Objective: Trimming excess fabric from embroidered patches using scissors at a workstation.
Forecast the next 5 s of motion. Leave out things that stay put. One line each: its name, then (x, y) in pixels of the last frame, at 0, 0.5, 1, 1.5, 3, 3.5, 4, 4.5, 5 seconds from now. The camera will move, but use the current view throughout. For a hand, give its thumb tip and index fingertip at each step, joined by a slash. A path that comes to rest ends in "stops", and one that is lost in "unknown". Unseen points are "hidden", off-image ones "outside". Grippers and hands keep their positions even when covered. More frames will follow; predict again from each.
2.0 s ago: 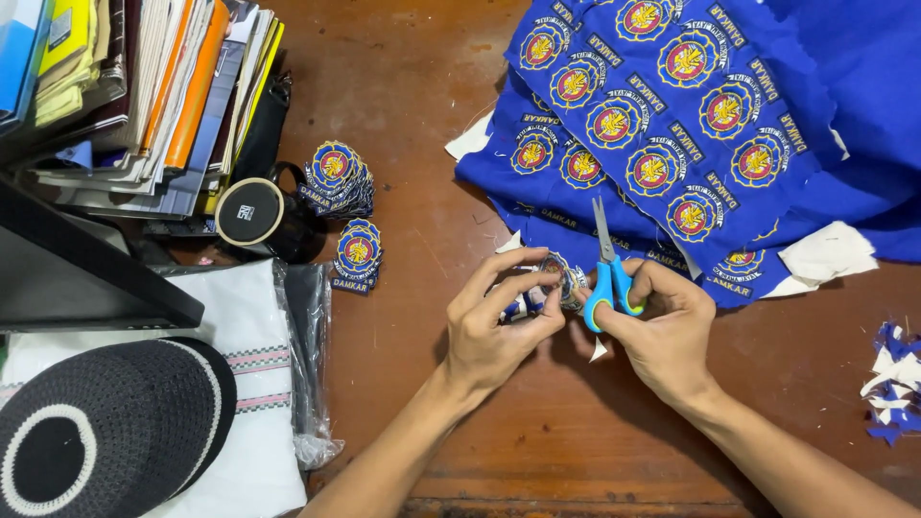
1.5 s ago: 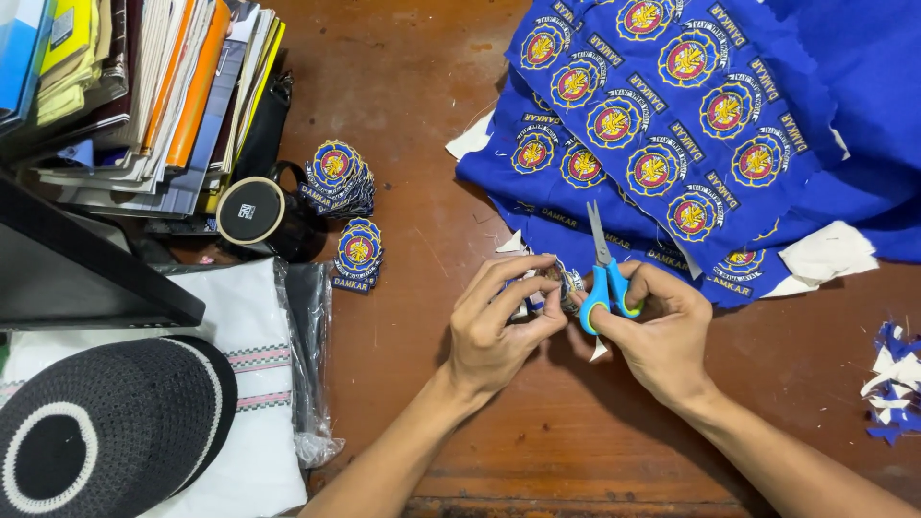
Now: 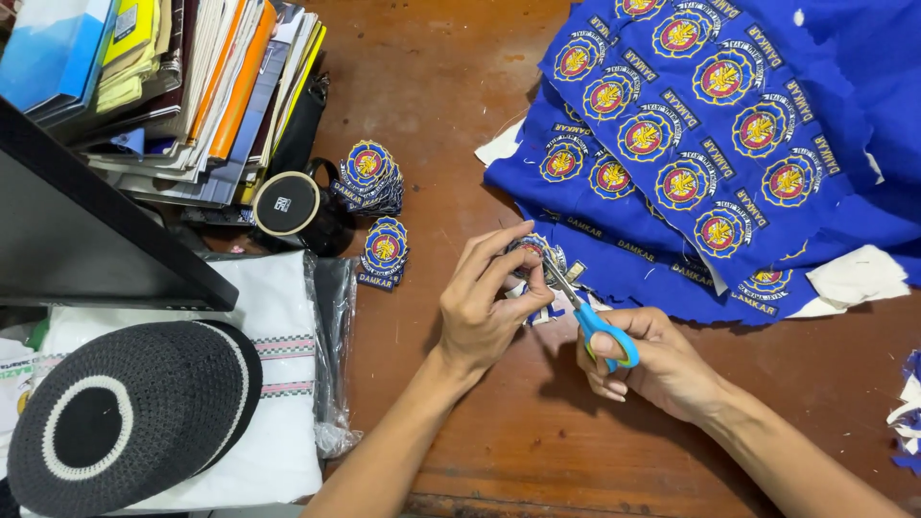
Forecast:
blue-handled scissors: (584, 311) (587, 307) (589, 304) (591, 304) (651, 265) (646, 267) (641, 273) (651, 269) (651, 270)
embroidered DAMKAR patch: (544, 262) (545, 254) (550, 255) (553, 262) (593, 272) (603, 273) stops
left hand: (532, 262)/(537, 261) (537, 258)/(537, 253) (542, 258)/(542, 251) (539, 257)/(540, 251) (575, 290)/(558, 241) (586, 292)/(590, 278) (580, 290)/(581, 282) (580, 293)/(574, 282) (583, 287)/(584, 283)
right hand: (588, 339)/(598, 371) (589, 334)/(606, 364) (604, 330)/(614, 366) (605, 328)/(619, 363) (623, 284)/(657, 316) (615, 288)/(652, 323) (613, 303)/(645, 325) (624, 297)/(654, 321) (621, 298)/(652, 325)

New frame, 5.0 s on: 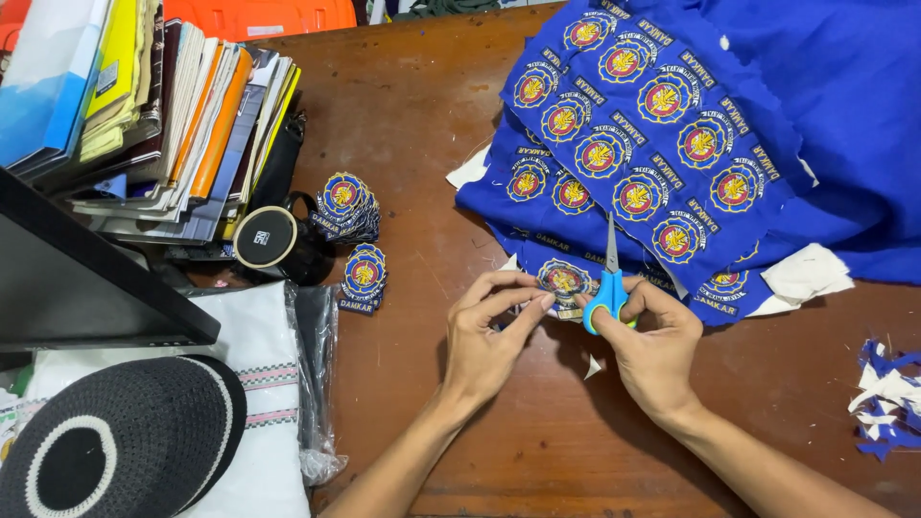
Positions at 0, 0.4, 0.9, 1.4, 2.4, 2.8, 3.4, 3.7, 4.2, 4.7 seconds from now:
blue-handled scissors: (612, 279) (596, 282) (568, 314) (554, 319) (602, 276) (634, 254) (612, 267) (607, 262) (609, 285) (604, 270)
embroidered DAMKAR patch: (566, 286) (559, 289) (518, 258) (523, 264) (549, 284) (588, 269) (567, 283) (549, 277) (532, 268) (564, 290)
left hand: (546, 299)/(546, 295) (541, 297)/(547, 302) (501, 273)/(505, 280) (503, 277)/(506, 286) (530, 298)/(535, 300) (523, 309)/(517, 327) (542, 305)/(542, 286) (528, 292)/(527, 273) (512, 283)/(511, 268) (534, 303)/(527, 276)
right hand: (586, 308)/(617, 332) (579, 307)/(608, 327) (571, 347)/(586, 370) (563, 344)/(577, 376) (583, 309)/(616, 325) (608, 282)/(637, 304) (589, 290)/(622, 320) (582, 287)/(603, 289) (599, 320)/(614, 317) (588, 302)/(613, 292)

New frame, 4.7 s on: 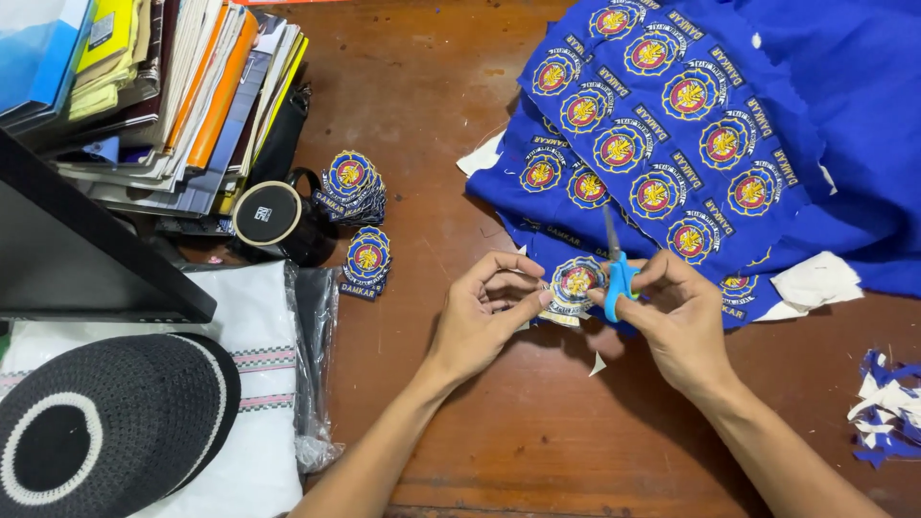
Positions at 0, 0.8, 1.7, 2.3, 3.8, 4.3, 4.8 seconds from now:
blue-handled scissors: (619, 268) (597, 285) (606, 273) (557, 326) (565, 314) (569, 310) (565, 317)
embroidered DAMKAR patch: (577, 286) (578, 299) (560, 280) (539, 265) (538, 267) (535, 260) (548, 260)
left hand: (547, 297)/(540, 270) (559, 298)/(561, 294) (538, 285)/(536, 282) (514, 277)/(512, 270) (510, 272)/(511, 271) (513, 272)/(511, 264) (520, 266)/(517, 263)
right hand: (600, 300)/(626, 291) (597, 317)/(620, 309) (605, 302)/(623, 293) (555, 359)/(590, 379) (573, 341)/(596, 365) (575, 338)/(593, 362) (579, 340)/(587, 376)

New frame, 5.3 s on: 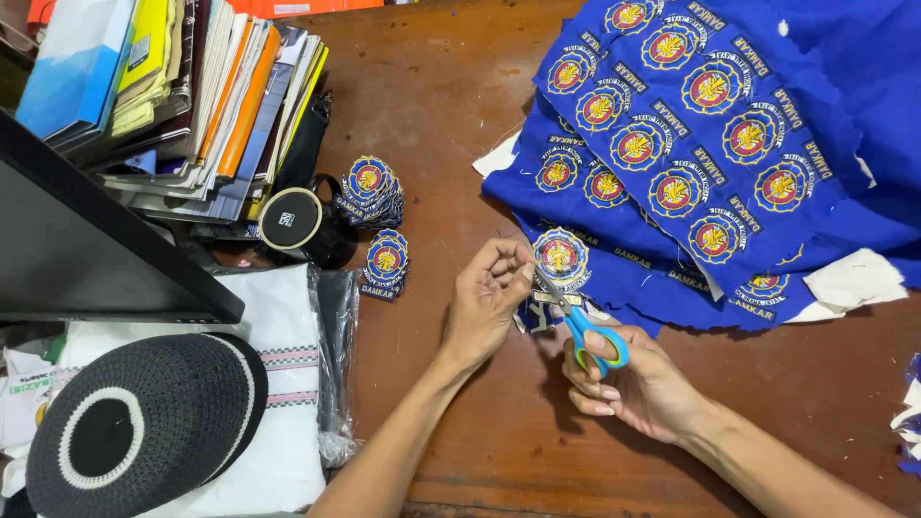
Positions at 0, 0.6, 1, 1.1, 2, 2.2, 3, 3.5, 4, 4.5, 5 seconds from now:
blue-handled scissors: (576, 318) (578, 320) (580, 317) (580, 318) (584, 319) (581, 319) (593, 304) (626, 266) (659, 246) (634, 269) (674, 242)
embroidered DAMKAR patch: (558, 262) (559, 267) (560, 264) (560, 264) (561, 267) (559, 268) (573, 261) (595, 294) (622, 272) (598, 293) (572, 270)
left hand: (534, 269)/(530, 264) (532, 272)/(527, 268) (531, 267)/(530, 265) (532, 269)/(531, 267) (534, 268)/(533, 268) (533, 267)/(532, 269) (548, 279)/(545, 276) (570, 318)/(570, 301) (549, 316)/(548, 309) (578, 323)/(574, 293) (552, 290)/(552, 276)
right hand: (590, 341)/(598, 379) (591, 342)/(609, 380) (593, 340)/(605, 376) (594, 341)/(605, 377) (599, 338)/(610, 375) (597, 339)/(610, 376) (610, 318)/(616, 364) (613, 299)/(645, 322) (647, 280)/(675, 295) (618, 303)/(646, 320) (665, 268)/(689, 272)

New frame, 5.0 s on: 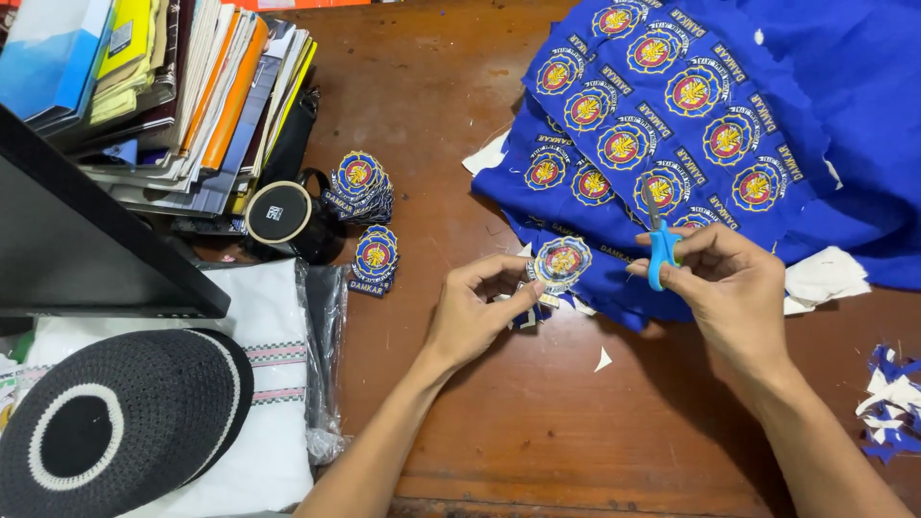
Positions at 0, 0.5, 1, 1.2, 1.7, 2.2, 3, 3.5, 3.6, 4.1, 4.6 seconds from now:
blue-handled scissors: (659, 239) (637, 254) (632, 256) (631, 254) (625, 258) (590, 283) (574, 311) stops
embroidered DAMKAR patch: (561, 266) (525, 241) (529, 255) (528, 252) (524, 250) (504, 269) (512, 283) stops
left hand: (542, 286)/(542, 272) (509, 262)/(511, 250) (500, 258)/(512, 256) (499, 258)/(516, 237) (506, 255)/(514, 235) (522, 258)/(488, 216) (528, 259)/(517, 252) (527, 261)/(515, 259) stops
right hand: (650, 265)/(673, 268) (631, 282)/(657, 281) (624, 285)/(651, 286) (623, 286)/(649, 286) (620, 290)/(644, 286) (580, 321)/(590, 316) (571, 355)/(583, 354) (572, 357)/(588, 356) stops

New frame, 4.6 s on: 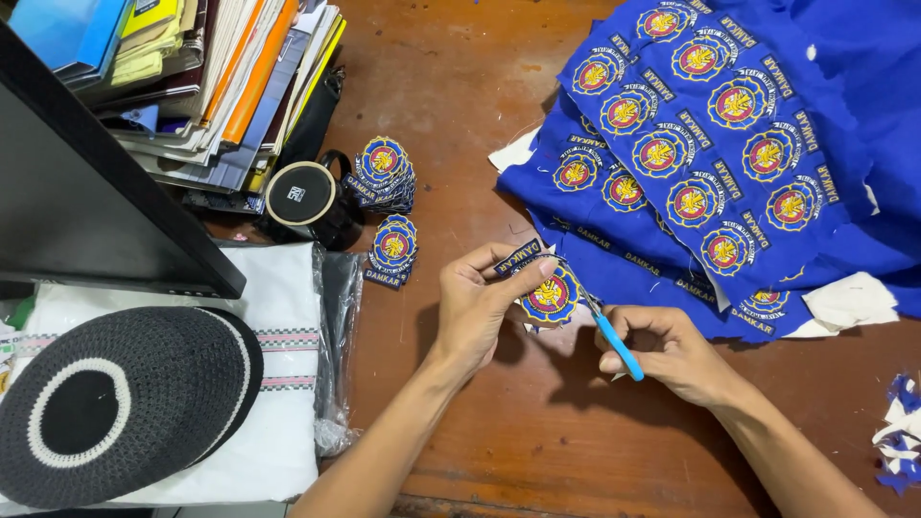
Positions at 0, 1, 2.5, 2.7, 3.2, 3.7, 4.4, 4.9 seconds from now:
blue-handled scissors: (600, 319) (602, 323) (601, 346) (601, 345) (604, 348) (600, 338) stops
embroidered DAMKAR patch: (541, 286) (536, 290) (520, 296) stops
left hand: (553, 263)/(539, 257) (557, 264)/(542, 257) (552, 291)/(552, 289) (552, 291)/(552, 290) (553, 287)/(552, 286) (556, 275)/(545, 266) stops
right hand: (595, 363)/(618, 366) (599, 368)/(626, 370) (608, 394)/(660, 371) (608, 395)/(660, 370) (609, 398)/(661, 374) (602, 385)/(636, 382) stops

